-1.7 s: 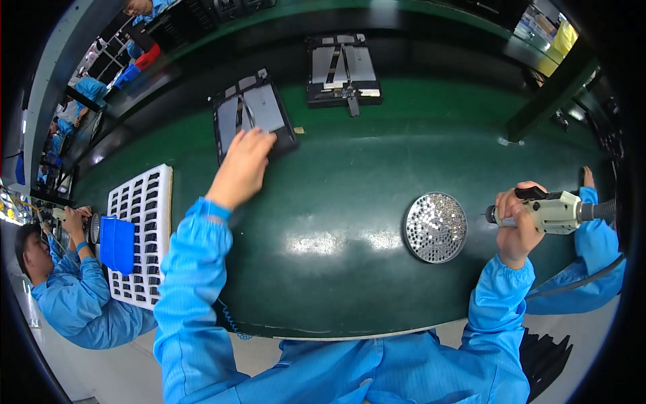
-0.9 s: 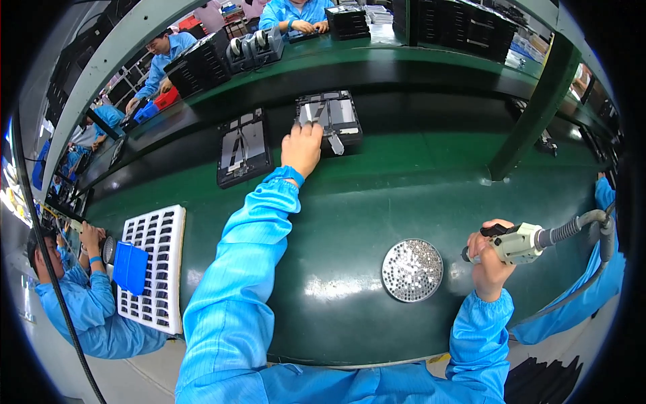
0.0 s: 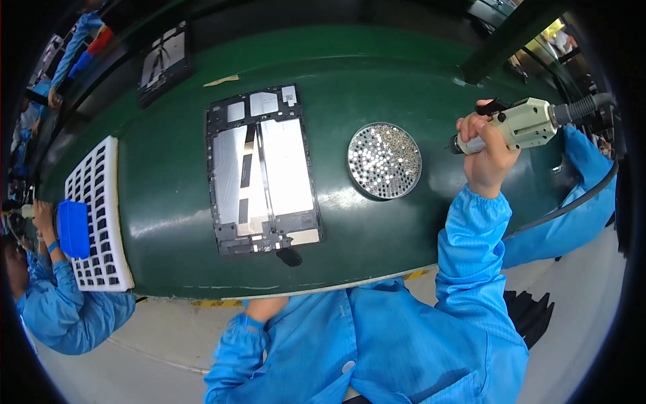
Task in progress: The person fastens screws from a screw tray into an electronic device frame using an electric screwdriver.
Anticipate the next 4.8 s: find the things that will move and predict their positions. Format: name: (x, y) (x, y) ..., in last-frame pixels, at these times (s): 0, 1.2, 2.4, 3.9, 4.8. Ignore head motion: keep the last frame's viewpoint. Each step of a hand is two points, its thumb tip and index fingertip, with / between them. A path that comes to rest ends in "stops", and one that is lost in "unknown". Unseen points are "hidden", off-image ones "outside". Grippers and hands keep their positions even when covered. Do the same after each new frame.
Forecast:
pale green electric screwdriver: (513, 127) (514, 112) (498, 121) (457, 131) (451, 134)
black and silver tablet frame: (262, 170) (262, 170) (289, 135) (283, 127) (283, 125)
left hand: (288, 291)/(290, 282) (307, 296)/(314, 286) (280, 224)/(297, 198) (320, 216)/(340, 201) (320, 217)/(340, 200)
right hand: (482, 120)/(482, 99) (490, 102)/(487, 82) (463, 120)/(461, 97) (436, 158)/(432, 113) (432, 158)/(428, 115)

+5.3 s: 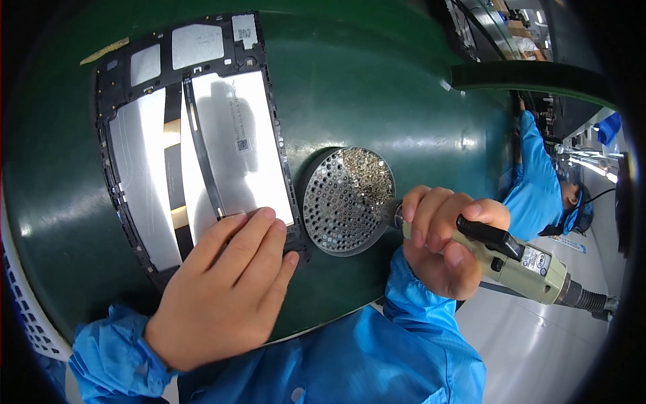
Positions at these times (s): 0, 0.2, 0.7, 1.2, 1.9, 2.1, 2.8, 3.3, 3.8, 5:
pale green electric screwdriver: (495, 257) (502, 255) (509, 245) (515, 262) (486, 241) (483, 259) (452, 345) (423, 352) (425, 354) (483, 241)
black and silver tablet frame: (197, 149) (193, 145) (193, 145) (193, 145) (198, 150) (197, 151) (190, 155) (187, 161) (188, 158) (190, 156)
left hand: (270, 291)/(289, 258) (313, 285)/(328, 242) (354, 258)/(373, 206) (353, 240)/(371, 185) (253, 291)/(264, 270) (257, 289)/(272, 269) (266, 279)/(280, 262) (273, 276)/(289, 260) (281, 274)/(291, 260) (259, 274)/(287, 262)
right hand: (452, 260)/(480, 206) (458, 252)/(491, 199) (464, 242)/(492, 190) (481, 268)/(512, 214) (444, 250)/(463, 194) unknown

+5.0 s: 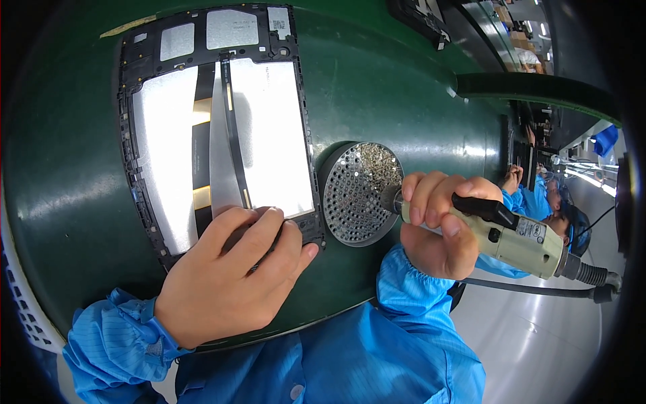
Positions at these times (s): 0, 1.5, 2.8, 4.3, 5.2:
pale green electric screwdriver: (491, 230) (418, 370) (518, 227) (504, 224) (504, 221)
black and silver tablet frame: (220, 136) (199, 150) (269, 149) (269, 173) outside
left hand: (274, 262)/(303, 250) (270, 269)/(273, 260) (268, 271)/(279, 256) (248, 269)/(272, 258) (155, 154)/(171, 114)
right hand: (448, 228)/(473, 181) (352, 362)/(379, 334) (500, 213)/(512, 174) (486, 210)/(497, 173) (474, 205)/(492, 181)

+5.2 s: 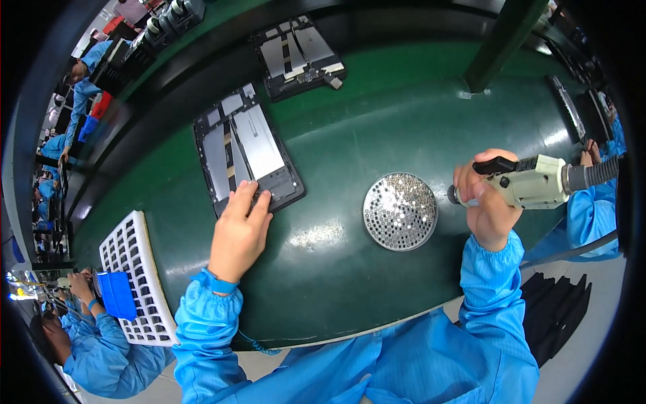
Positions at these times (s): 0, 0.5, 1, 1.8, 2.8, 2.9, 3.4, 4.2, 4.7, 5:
pale green electric screwdriver: (517, 185) (505, 177) (500, 149) (505, 124) (505, 161) (505, 161) (512, 161) (442, 191) (434, 189) (434, 196)
black and silver tablet frame: (245, 151) (210, 92) (185, 120) (185, 120) (185, 120) (185, 120) (185, 120) hidden hidden hidden
black and silver tablet frame: (300, 57) (300, 57) (282, 50) (255, 213) (273, 187) (273, 188) (278, 185) (288, 188) stops
left hand: (264, 216)/(266, 193) (240, 126)/(234, 105) (272, 89)/(274, 64) (295, 260)/(305, 236) (324, 257)/(323, 248) (322, 257)/(322, 249) (322, 258)/(325, 239) (331, 262)/(346, 243) (334, 260)/(350, 242) (341, 263)/(353, 243)
right hand: (478, 185)/(481, 155) (469, 181)/(474, 154) (472, 156)/(480, 116) (476, 135)/(469, 100) (476, 171)/(472, 125) (477, 172)/(473, 126) (483, 172)/(479, 126) (425, 211)/(418, 167) (422, 207)/(411, 167) (420, 212)/(420, 165)

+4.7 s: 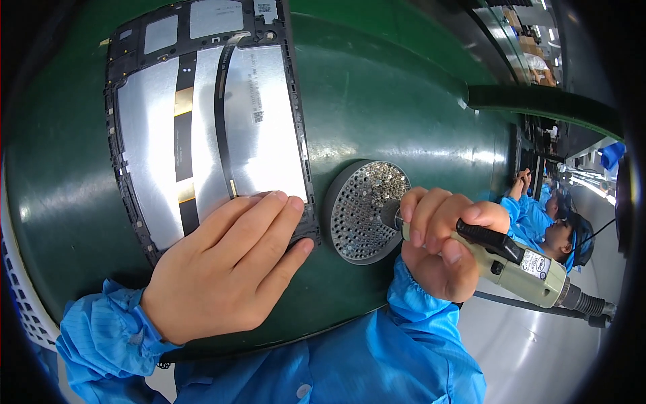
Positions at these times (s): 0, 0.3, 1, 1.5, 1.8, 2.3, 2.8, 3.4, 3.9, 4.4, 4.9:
pale green electric screwdriver: (495, 258) (502, 288) (394, 372) (322, 399) (371, 395) (492, 256) (491, 246) (492, 249) (495, 285) outside outside
black and silver tablet frame: (207, 129) (201, 141) (198, 143) (181, 150) (181, 151) (212, 145) (220, 146) (203, 142) (184, 146) (191, 163) (188, 169)
left hand: (266, 264)/(298, 245) (276, 270)/(300, 246) (288, 267)/(303, 243) (278, 273)/(292, 249) (279, 272)/(294, 248) (276, 269)/(303, 248) (282, 267)/(310, 250) (274, 267)/(303, 250) (269, 270)/(290, 248) (271, 274)/(278, 257) (275, 275)/(278, 255)
right hand: (452, 256)/(478, 211) (462, 272)/(494, 221) (407, 336)/(453, 299) (380, 346)/(419, 314) (397, 334)/(443, 302) (459, 241)/(490, 194) (457, 234)/(484, 190) (451, 232)/(482, 187) (468, 262)/(510, 205) (354, 387)/(409, 369) (343, 373)/(388, 350)

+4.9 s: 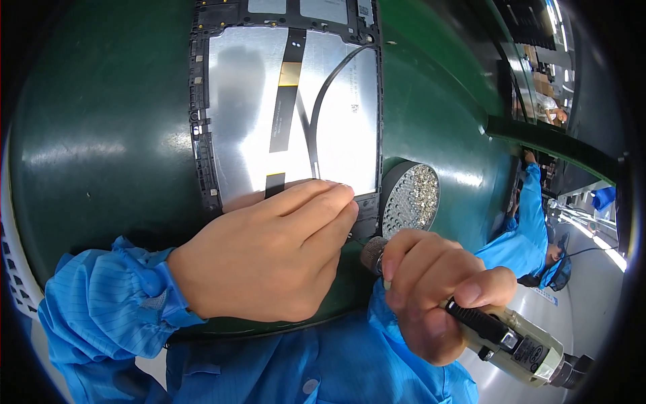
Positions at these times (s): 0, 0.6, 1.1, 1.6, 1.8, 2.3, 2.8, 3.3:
pale green electric screwdriver: (482, 328) (470, 345) (534, 275) (531, 252) (535, 229) (524, 196) (524, 186) (524, 186)
black and silver tablet frame: (291, 113) (283, 114) (327, 118) (405, 148) (406, 160) outside outside outside
left hand: (320, 248)/(330, 227) (321, 250)/(335, 222) (315, 245)/(325, 232) (297, 247)/(314, 237) (267, 237)/(304, 217) outside (369, 280)/(374, 272) (376, 282)/(380, 271)
right hand: (428, 328)/(479, 290) (413, 326)/(460, 296) (507, 268)/(536, 235) (510, 241)/(529, 196) (521, 225)/(533, 167) (502, 178)/(510, 147) (321, 373)/(347, 353) (294, 371)/(306, 363)

